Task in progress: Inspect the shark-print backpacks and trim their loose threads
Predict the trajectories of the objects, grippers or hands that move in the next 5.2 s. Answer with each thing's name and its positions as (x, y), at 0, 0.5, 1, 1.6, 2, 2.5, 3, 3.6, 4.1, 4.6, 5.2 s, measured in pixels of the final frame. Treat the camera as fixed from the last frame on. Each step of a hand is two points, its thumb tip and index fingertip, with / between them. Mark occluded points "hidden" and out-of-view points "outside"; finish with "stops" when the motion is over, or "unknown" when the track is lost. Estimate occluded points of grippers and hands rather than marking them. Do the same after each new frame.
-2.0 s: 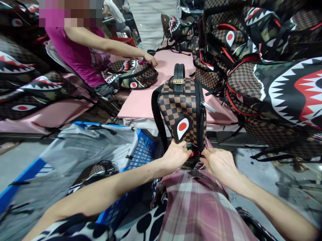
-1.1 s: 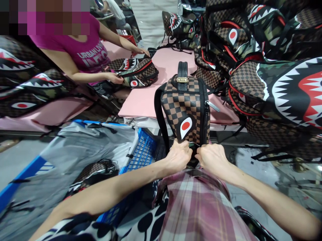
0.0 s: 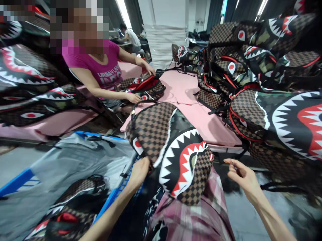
checkered camo shark-print backpack: (171, 151) (169, 158) (198, 154) (198, 153) (200, 153) (200, 153) (199, 151) (202, 147) (200, 152) (203, 151) (206, 114)
small dark thread snips: hidden hidden hidden (217, 155) (210, 160) (219, 156) (202, 169) (207, 175) (205, 155) (226, 142) (247, 131)
left hand: (151, 158)/(152, 167) (142, 164)/(145, 165) (168, 132)/(168, 128) (202, 142)/(212, 129) (205, 144)/(223, 131) (208, 142)/(220, 129) (201, 159)/(199, 174) (204, 172)/(198, 172) (185, 133)/(185, 142) (200, 104)/(201, 106) (203, 115)/(204, 112)
right hand: (226, 167)/(223, 161) (204, 140)/(199, 138) (221, 193)/(205, 183) (223, 153)/(208, 146) (220, 158)/(211, 155) (211, 160)/(212, 160) (211, 175)/(204, 177) (217, 181)/(210, 180) (212, 153)/(206, 152) (217, 134)/(219, 125) (232, 124)/(233, 109)

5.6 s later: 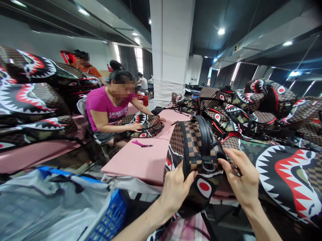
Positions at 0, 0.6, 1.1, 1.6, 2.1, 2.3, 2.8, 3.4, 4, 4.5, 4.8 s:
checkered camo shark-print backpack: (195, 167) (194, 166) (197, 164) (202, 161) (197, 171) (201, 176) (205, 180) (195, 179) (195, 178) (193, 179) (192, 180)
small dark thread snips: (227, 159) (226, 144) (236, 141) (237, 153) (237, 189) (240, 195) (242, 166) (225, 146) (226, 149) (217, 150) (211, 150)
left hand: (192, 171)/(193, 169) (193, 169)/(196, 162) (170, 147)/(172, 147) (219, 161)/(212, 145) (180, 171)/(177, 150) (181, 175)/(177, 155) (197, 164)/(193, 154) (198, 149)/(195, 149) (197, 145)/(198, 150) stops
right hand: (225, 158)/(225, 146) (227, 145)/(224, 144) (232, 136)/(232, 140) (235, 147)/(232, 149) (223, 178)/(219, 169) (226, 187)/(222, 176) (229, 160)/(224, 154) (214, 142)/(215, 151) (224, 152)/(223, 142) (223, 150)/(216, 145) (220, 150)/(214, 145)

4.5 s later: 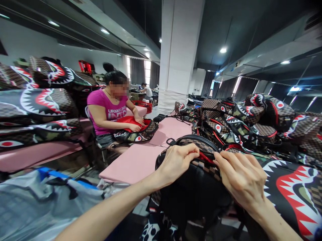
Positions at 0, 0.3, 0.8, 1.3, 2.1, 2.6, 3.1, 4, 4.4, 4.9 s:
checkered camo shark-print backpack: (191, 187) (190, 188) (189, 185) (193, 184) (194, 187) (196, 185) (197, 182) (198, 169) (196, 169) (195, 172)
small dark thread snips: (215, 160) (210, 160) (214, 158) (219, 146) (220, 150) (222, 146) (223, 142) (223, 144) (217, 142) (215, 143)
left hand: (198, 153)/(197, 159) (197, 154)/(197, 160) (192, 145)/(188, 150) (203, 146)/(205, 145) (206, 146)/(203, 149) (205, 150)/(206, 154) (212, 146)/(204, 151) (205, 141)/(207, 146) stops
right hand: (220, 160)/(214, 155) (218, 160)/(212, 155) (215, 156)/(209, 152) (212, 147)/(213, 155) (211, 155)/(212, 159) (211, 150)/(214, 154) (212, 147)/(214, 150) (222, 145)/(222, 139) (222, 144)/(218, 139) (221, 144)/(216, 139)

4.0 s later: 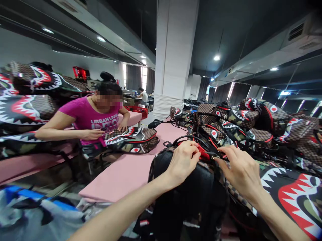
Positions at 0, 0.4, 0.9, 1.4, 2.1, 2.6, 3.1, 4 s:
checkered camo shark-print backpack: (189, 189) (186, 190) (185, 193) (181, 197) (184, 207) (175, 212) (174, 218) (175, 234)
small dark thread snips: (217, 155) (210, 153) (208, 155) (214, 164) (220, 191) (209, 174) (209, 181) (222, 192)
left hand: (198, 152)/(200, 158) (198, 152)/(199, 158) (197, 153)/(199, 159) (194, 154)/(198, 161) (197, 165)/(198, 173) (195, 173)/(197, 174) (191, 189)/(190, 183) (198, 200)/(194, 207)
right hand: (216, 157)/(217, 149) (216, 156)/(211, 150) (215, 157)/(210, 151) (218, 169)/(216, 163) (212, 187)/(205, 178) (199, 172)/(197, 175) (200, 179)/(198, 181) (206, 190)/(207, 201)

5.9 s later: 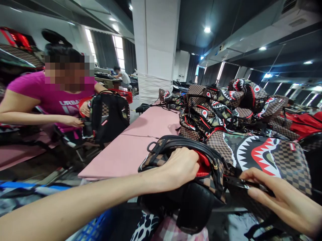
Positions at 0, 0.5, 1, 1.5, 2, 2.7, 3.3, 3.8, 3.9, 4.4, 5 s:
checkered camo shark-print backpack: (182, 182) (183, 183) (183, 186) (184, 188) (186, 180) (183, 172) (187, 164) (188, 164) (187, 166) (190, 170) (195, 170)
small dark thread snips: (241, 183) (224, 185) (227, 194) (223, 196) (241, 187) (199, 129) (209, 134) (189, 125) (186, 125) (189, 127) (191, 128)
left hand: (194, 163)/(195, 169) (194, 175)/(195, 185) (192, 175)/(191, 188) (193, 179)/(191, 191) (199, 170)/(195, 185) (183, 162)/(187, 158) (190, 157)/(192, 144) (188, 169)/(187, 161) (184, 174)/(184, 169) (189, 184)/(188, 176) (208, 182)/(204, 172)
right hand: (248, 193)/(239, 181) (220, 188)/(218, 189) (222, 192)/(219, 195) (216, 193)/(217, 203) (221, 183)/(221, 171) (197, 133)/(191, 125) (196, 130)/(191, 133) (183, 128)/(186, 136) (181, 127)/(187, 134) (183, 130)/(190, 135) (185, 132)/(189, 138)

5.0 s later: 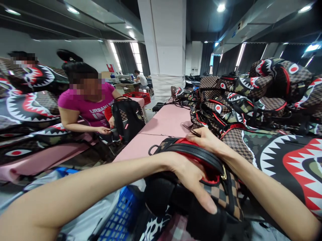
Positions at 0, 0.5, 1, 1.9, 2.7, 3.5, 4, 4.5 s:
checkered camo shark-print backpack: (194, 187) (190, 189) (190, 190) (190, 173) (184, 167) (190, 164) (187, 203) (185, 183)
small dark thread snips: (192, 131) (186, 136) (186, 136) (244, 177) (224, 155) (229, 153) (217, 142) (202, 172)
left hand: (208, 211)/(206, 190) (176, 193)/(180, 189) (188, 185)/(182, 181) (197, 138)/(191, 144) (190, 132)/(182, 141) (178, 163)/(179, 162) (186, 143)/(190, 143) (178, 163)/(184, 166)
right hand: (184, 136)/(191, 143) (181, 140)/(190, 147) (182, 138)/(188, 146) (226, 175)/(225, 170) (208, 159)/(205, 155) (213, 155)/(214, 151) (209, 141)/(210, 146) (196, 169)/(199, 174)

